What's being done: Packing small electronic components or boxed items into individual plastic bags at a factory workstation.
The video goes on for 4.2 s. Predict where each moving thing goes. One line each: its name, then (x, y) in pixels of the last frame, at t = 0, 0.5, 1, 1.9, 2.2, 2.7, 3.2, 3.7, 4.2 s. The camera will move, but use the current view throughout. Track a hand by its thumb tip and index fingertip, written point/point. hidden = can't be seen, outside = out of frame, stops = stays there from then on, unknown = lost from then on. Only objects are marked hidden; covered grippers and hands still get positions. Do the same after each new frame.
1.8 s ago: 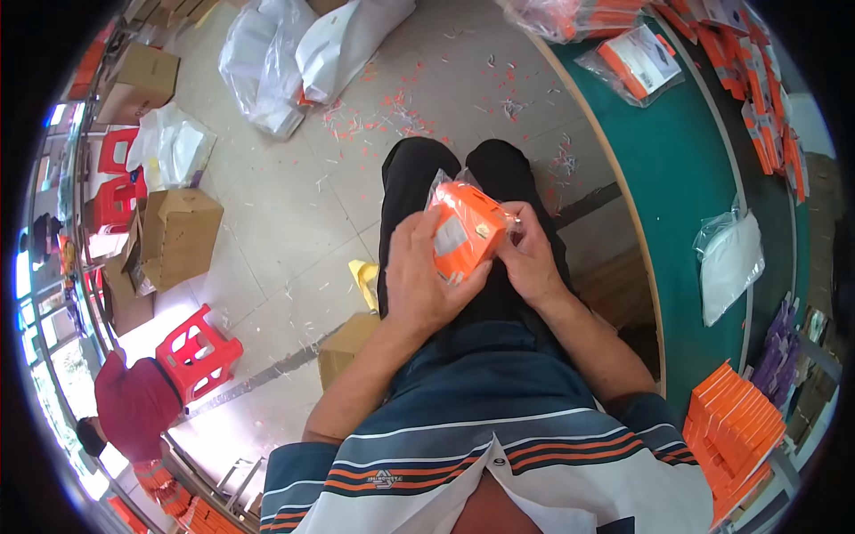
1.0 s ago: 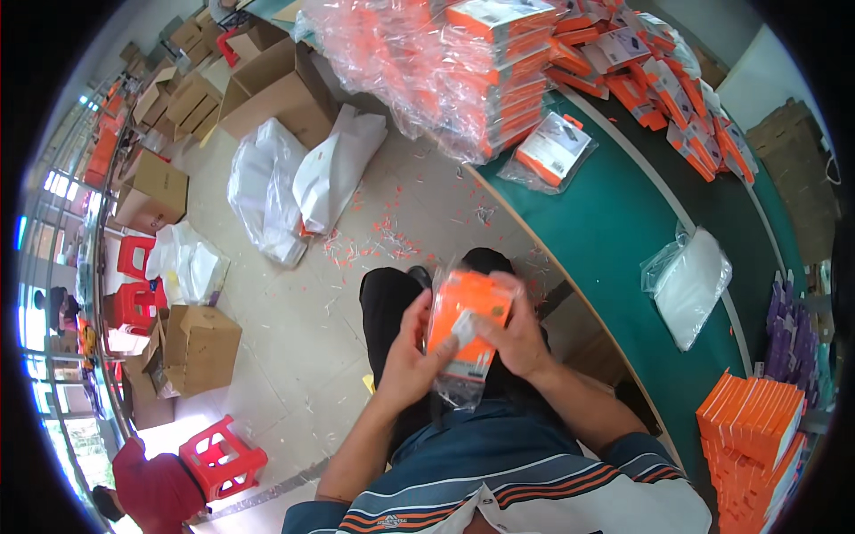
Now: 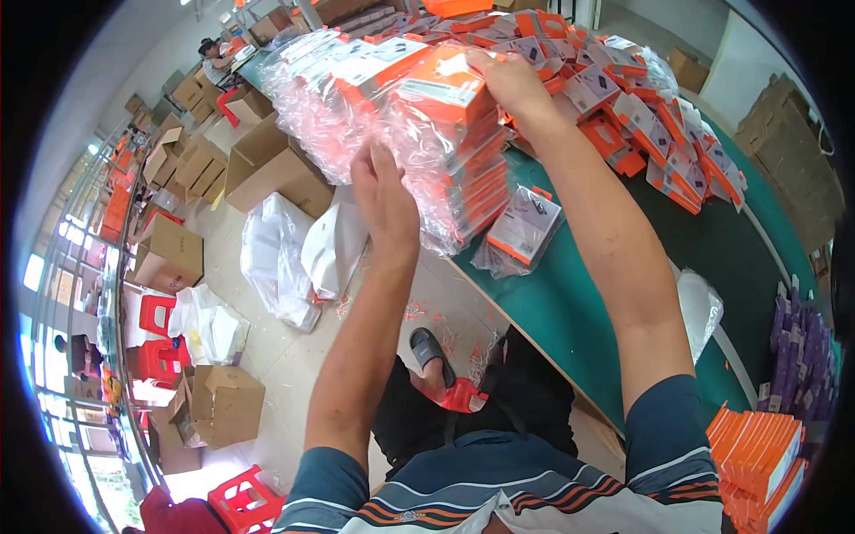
orange box in clear bag: (444, 80) (435, 93) (432, 77) (430, 64) stops
orange and white product box: (785, 457) (785, 457) (785, 457) (785, 457) (785, 457) (785, 457) (785, 457) (778, 478) (779, 421)
clear plastic bag: (697, 312) (697, 312) (697, 312) (697, 312) (697, 312) (666, 324) (663, 313) (674, 289) (653, 340)
left hand: (375, 142)/(385, 141) (471, 161)/(436, 150) (442, 119)/(411, 101) (505, 288)/(475, 250) (587, 339)/(593, 305) (621, 338)/(628, 310) (758, 480)/(785, 452) (778, 478)/(808, 427) (806, 390)/(804, 378)
right hand: (466, 52)/(474, 63) (455, 64)/(451, 72) (466, 51)/(495, 60) (722, 204)/(723, 179) (659, 374)/(683, 356) (650, 384)/(659, 379) (656, 378)/(672, 362) (639, 377)/(651, 361) (647, 382)/(651, 382)

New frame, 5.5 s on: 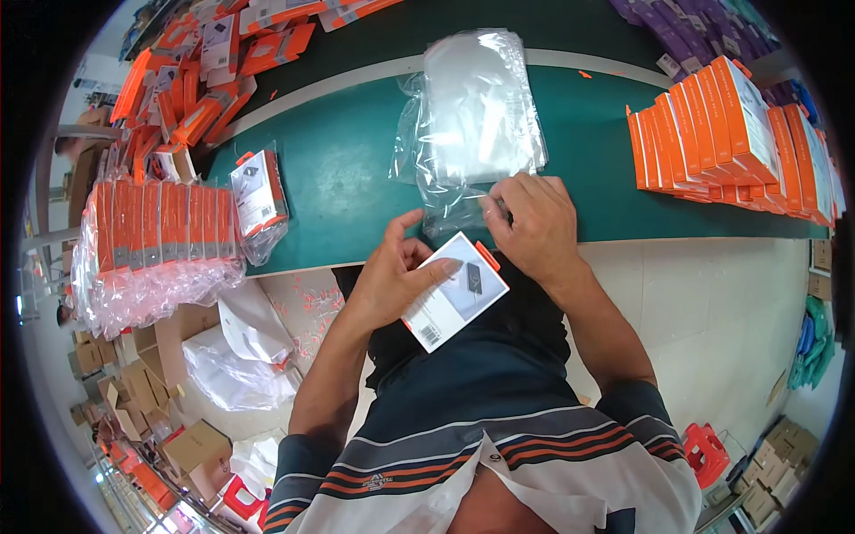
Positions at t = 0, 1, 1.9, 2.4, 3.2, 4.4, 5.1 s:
orange and white product box: (452, 291) (429, 262) (444, 284) (453, 320) (435, 326) (447, 328) (467, 323)
clear plastic bag: (470, 150) (465, 177) (464, 220) (460, 248) (433, 334) (443, 334) (463, 328)
left hand: (448, 259)/(427, 222) (407, 230)/(408, 214) (422, 266)/(415, 248) (419, 299)/(420, 285) (401, 345)/(403, 335) (444, 285)/(442, 269) (449, 357)/(445, 316)
right hand: (492, 195)/(499, 197) (489, 249)/(491, 245) (481, 262)/(489, 261) (483, 292)/(492, 290) (465, 367)/(470, 360) (471, 285)/(472, 280) (486, 275)/(487, 280)

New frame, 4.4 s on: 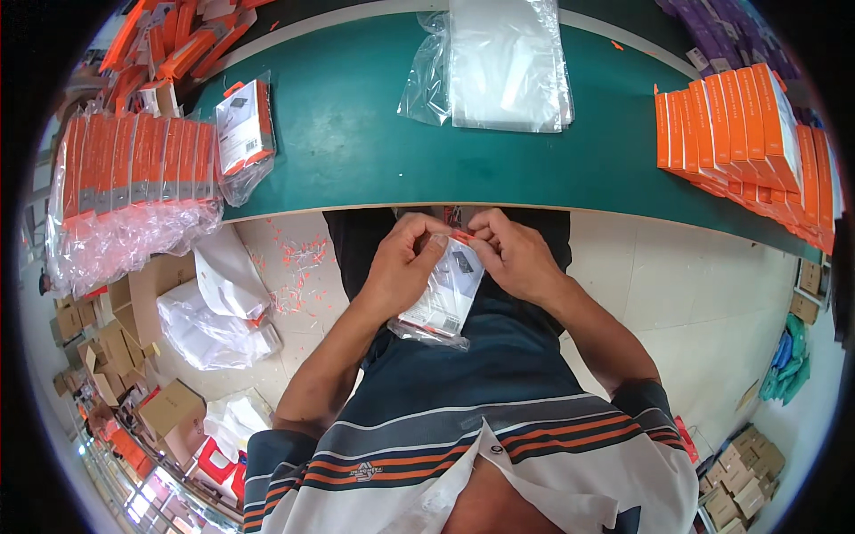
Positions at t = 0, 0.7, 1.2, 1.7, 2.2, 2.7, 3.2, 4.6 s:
orange and white product box: (445, 286) (468, 282) (462, 272) (406, 187) (231, 112) (225, 118) stops
clear plastic bag: (441, 292) (463, 287) (456, 280) (404, 187) (236, 114) (228, 132) stops
left hand: (443, 238)/(442, 221) (443, 319)/(440, 274) (422, 320)/(423, 288) (424, 234)/(396, 165) (260, 118)/(229, 98) (427, 134)/(397, 86) (457, 116)/(429, 88) (773, 186)/(802, 155)
right hand: (474, 241)/(475, 236) (492, 232)/(492, 237) (502, 245)/(502, 245) (458, 156)/(456, 149) (527, 129)/(528, 110) (523, 120)/(533, 116) (529, 124)/(542, 121) (549, 114)/(556, 104)

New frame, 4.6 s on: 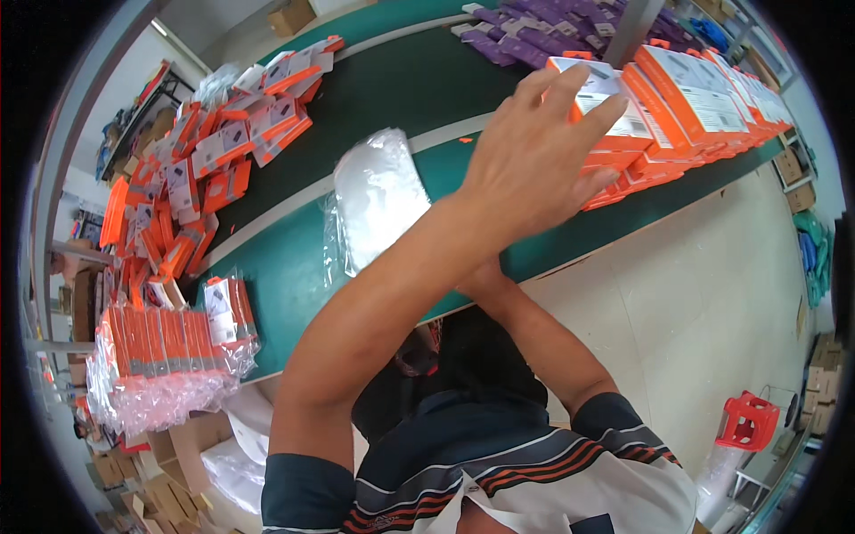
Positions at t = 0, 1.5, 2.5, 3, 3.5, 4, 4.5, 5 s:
orange and white product box: (604, 101) (398, 334) (376, 330) (389, 356) (411, 396) (397, 391) (409, 390) (410, 391)
clear plastic bag: (381, 207) (379, 221) (377, 239) (390, 294) (403, 367) (396, 403) (408, 403) (408, 403)
left hand: (609, 166)/(613, 107) (384, 320)/(367, 284) (351, 316)/(350, 292) (365, 354)/(355, 336) (391, 400)/(393, 399) (385, 392)/(387, 385) (405, 380)/(402, 350) (413, 380)/(412, 349)
right hand: (431, 237)/(431, 227) (405, 260)/(426, 265) (420, 311)/(424, 305) (411, 351)/(415, 347) (429, 388)/(431, 383) (420, 434)/(419, 431) (437, 358)/(439, 351) (434, 361)/(432, 357)

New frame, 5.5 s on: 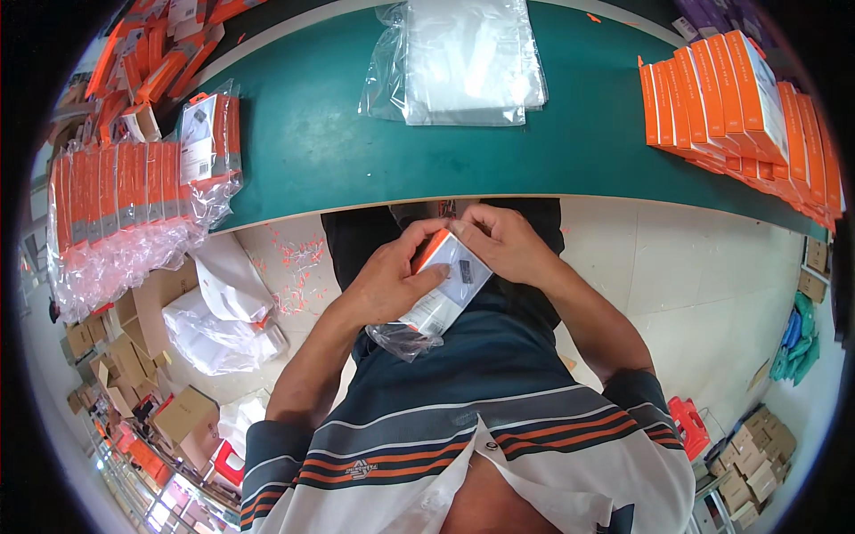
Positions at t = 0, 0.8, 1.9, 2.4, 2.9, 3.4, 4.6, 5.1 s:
orange and white product box: (444, 282) (438, 216) (178, 142) stops
clear plastic bag: (434, 294) (424, 231) (182, 156) stops
orange and white product box: (765, 97) (765, 97) (765, 97) (765, 97) (765, 97) (765, 97) (448, 228) (435, 192)
clear plastic bag: (469, 61) (469, 61) (469, 61) (473, 46) (474, 49) (449, 54) (480, 52) (486, 45)
left hand: (444, 274)/(442, 222) (351, 263)/(322, 223) (317, 124)/(289, 89) (445, 113)/(417, 81) (454, 108)/(459, 77) (673, 125)/(707, 78) (425, 198)/(415, 152) (421, 170)/(427, 141)
right hand: (456, 233)/(463, 239) (481, 212)/(487, 181) (490, 114)/(494, 108) (494, 115)/(502, 113) (494, 113)/(497, 103) (547, 113)/(556, 96) (513, 92)/(533, 109) (506, 121)/(526, 131)

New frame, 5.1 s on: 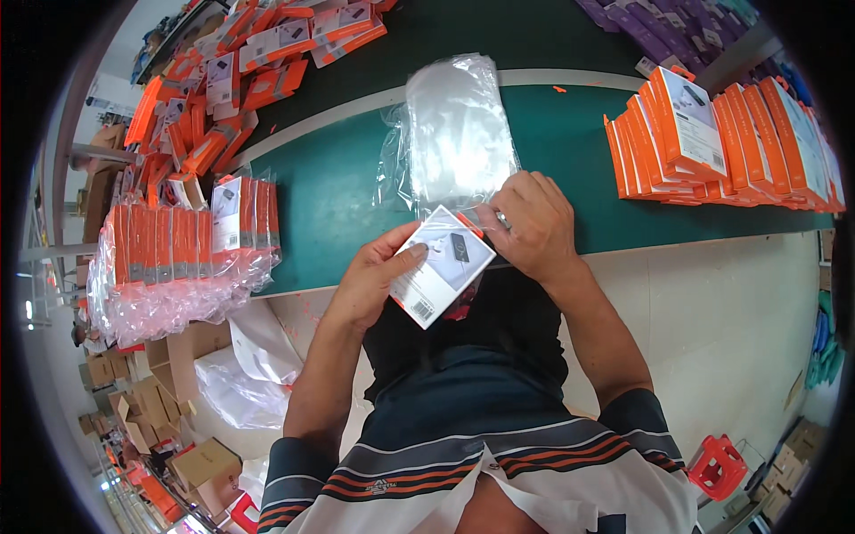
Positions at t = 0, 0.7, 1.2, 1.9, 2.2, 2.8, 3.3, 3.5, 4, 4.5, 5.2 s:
orange and white product box: (437, 267) (423, 261) (442, 330) (447, 330) (442, 334) (444, 338) (457, 341) (452, 339) (449, 329) (290, 229) (214, 221)
clear plastic bag: (461, 144) (449, 175) (436, 253) (434, 349) (435, 349) (437, 350) (447, 352) (444, 351) (443, 338) (291, 233) (220, 234)
clear plastic bag: hidden hidden (450, 171) (450, 171) (450, 171) (450, 171) (450, 171) (450, 171) (450, 171) (450, 171) (457, 135)
left hand: (425, 249)/(430, 224) (396, 246)/(398, 222) (409, 331)/(409, 320) (402, 344)/(407, 338) (452, 325)/(459, 310) (451, 330)/(450, 290) (454, 338)/(456, 296) (449, 338)/(451, 297) (412, 365)/(402, 329) (325, 257)/(287, 218) (440, 232)/(416, 202)
right hand: (488, 203)/(503, 210) (461, 270)/(467, 269) (466, 319)/(477, 319) (457, 392)/(464, 381) (446, 395)/(449, 386) (479, 313)/(482, 310) (468, 299)/(471, 299) (479, 303)/(476, 301) (483, 322)/(479, 298) (437, 257)/(439, 215) (482, 202)/(485, 197)

